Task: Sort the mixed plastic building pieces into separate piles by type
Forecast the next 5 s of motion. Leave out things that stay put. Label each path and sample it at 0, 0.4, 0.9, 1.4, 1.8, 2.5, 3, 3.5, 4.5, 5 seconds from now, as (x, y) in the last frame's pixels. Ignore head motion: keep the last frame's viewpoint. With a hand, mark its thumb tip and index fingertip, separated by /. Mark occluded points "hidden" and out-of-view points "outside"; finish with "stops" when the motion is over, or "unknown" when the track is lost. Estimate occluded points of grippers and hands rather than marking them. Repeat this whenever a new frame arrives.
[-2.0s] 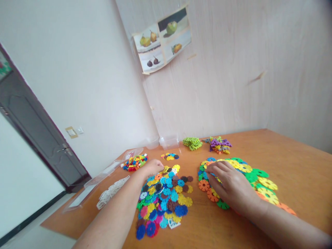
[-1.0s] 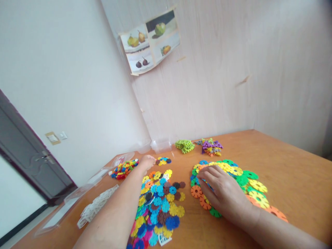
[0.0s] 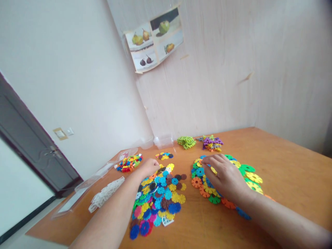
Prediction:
large yellow flower disc: (160, 167) (171, 157) (215, 162) (216, 166) stops
small blue flower disc: hidden hidden hidden hidden hidden (166, 173) (163, 166) (160, 156) stops
left hand: (159, 169)/(158, 170) (168, 156)/(168, 158) (211, 160)/(211, 162) (212, 163)/(213, 163) (181, 161)/(182, 162) (164, 175)/(166, 171) (162, 167)/(161, 166) (158, 157)/(158, 156) (154, 171)/(155, 169) (152, 177)/(153, 173)
right hand: (205, 167)/(202, 166) (215, 154)/(212, 151) (226, 146)/(224, 144) (223, 148)/(220, 147) (216, 156)/(213, 152) (210, 161)/(209, 159) (207, 163)/(205, 163) (207, 164)/(204, 163) (206, 167)/(203, 166) (208, 165)/(205, 164)

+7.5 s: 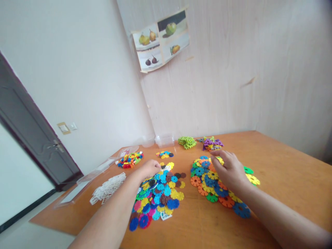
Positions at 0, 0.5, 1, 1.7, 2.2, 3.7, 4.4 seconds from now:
left hand: (160, 172)/(160, 173) (159, 167)/(161, 168) (158, 155)/(158, 154) (159, 166)/(160, 164) unknown
right hand: (213, 158)/(211, 155) (213, 159)/(210, 156) (210, 160)/(207, 157) (208, 161)/(206, 160) (208, 161)/(206, 160) (207, 162)/(205, 162) (207, 163)/(204, 163)

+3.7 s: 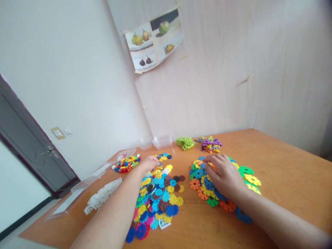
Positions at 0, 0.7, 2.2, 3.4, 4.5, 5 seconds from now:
left hand: (159, 164)/(158, 163) (159, 170)/(159, 169) (159, 170)/(160, 166) (144, 155)/(145, 156) (136, 175)/(140, 172) (136, 177)/(140, 173)
right hand: (206, 164)/(204, 164) (206, 166)/(203, 165) (205, 166)/(204, 167) (206, 168)/(203, 167) (165, 171)/(166, 175) unknown

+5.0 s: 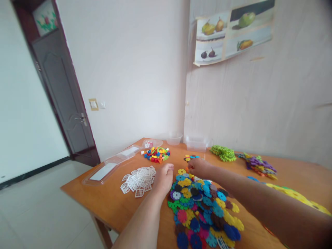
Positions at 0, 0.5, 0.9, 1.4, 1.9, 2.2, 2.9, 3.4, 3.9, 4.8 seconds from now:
left hand: (171, 171)/(174, 167) (169, 170)/(172, 166) (166, 169)/(165, 163) stops

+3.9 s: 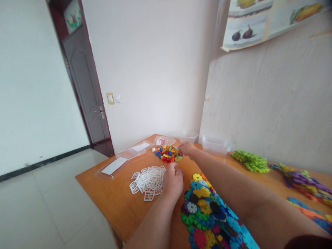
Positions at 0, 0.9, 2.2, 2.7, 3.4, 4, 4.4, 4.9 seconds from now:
right hand: (176, 151)/(178, 151) (223, 182)/(226, 181) (175, 147)/(177, 149) (193, 156)/(193, 157) (216, 179)/(216, 178) (178, 152)/(180, 153) (177, 150)/(179, 151) (204, 175)/(206, 173)

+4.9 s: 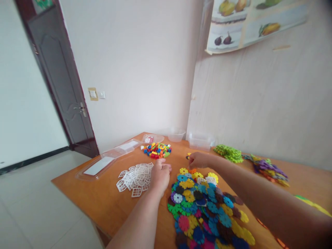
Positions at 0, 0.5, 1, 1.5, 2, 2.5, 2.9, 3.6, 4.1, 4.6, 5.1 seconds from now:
large orange flower disc: (192, 170) (193, 170) (214, 163) (281, 188) (297, 200) stops
right hand: (190, 169)/(192, 167) (191, 172)/(195, 169) (215, 161)/(214, 161) (283, 182)/(287, 185) (293, 189)/(293, 192) (297, 192)/(299, 196) (269, 190)/(267, 191) (221, 184)/(218, 184) (210, 181)/(207, 182) (238, 219)/(236, 223) outside/(220, 225)

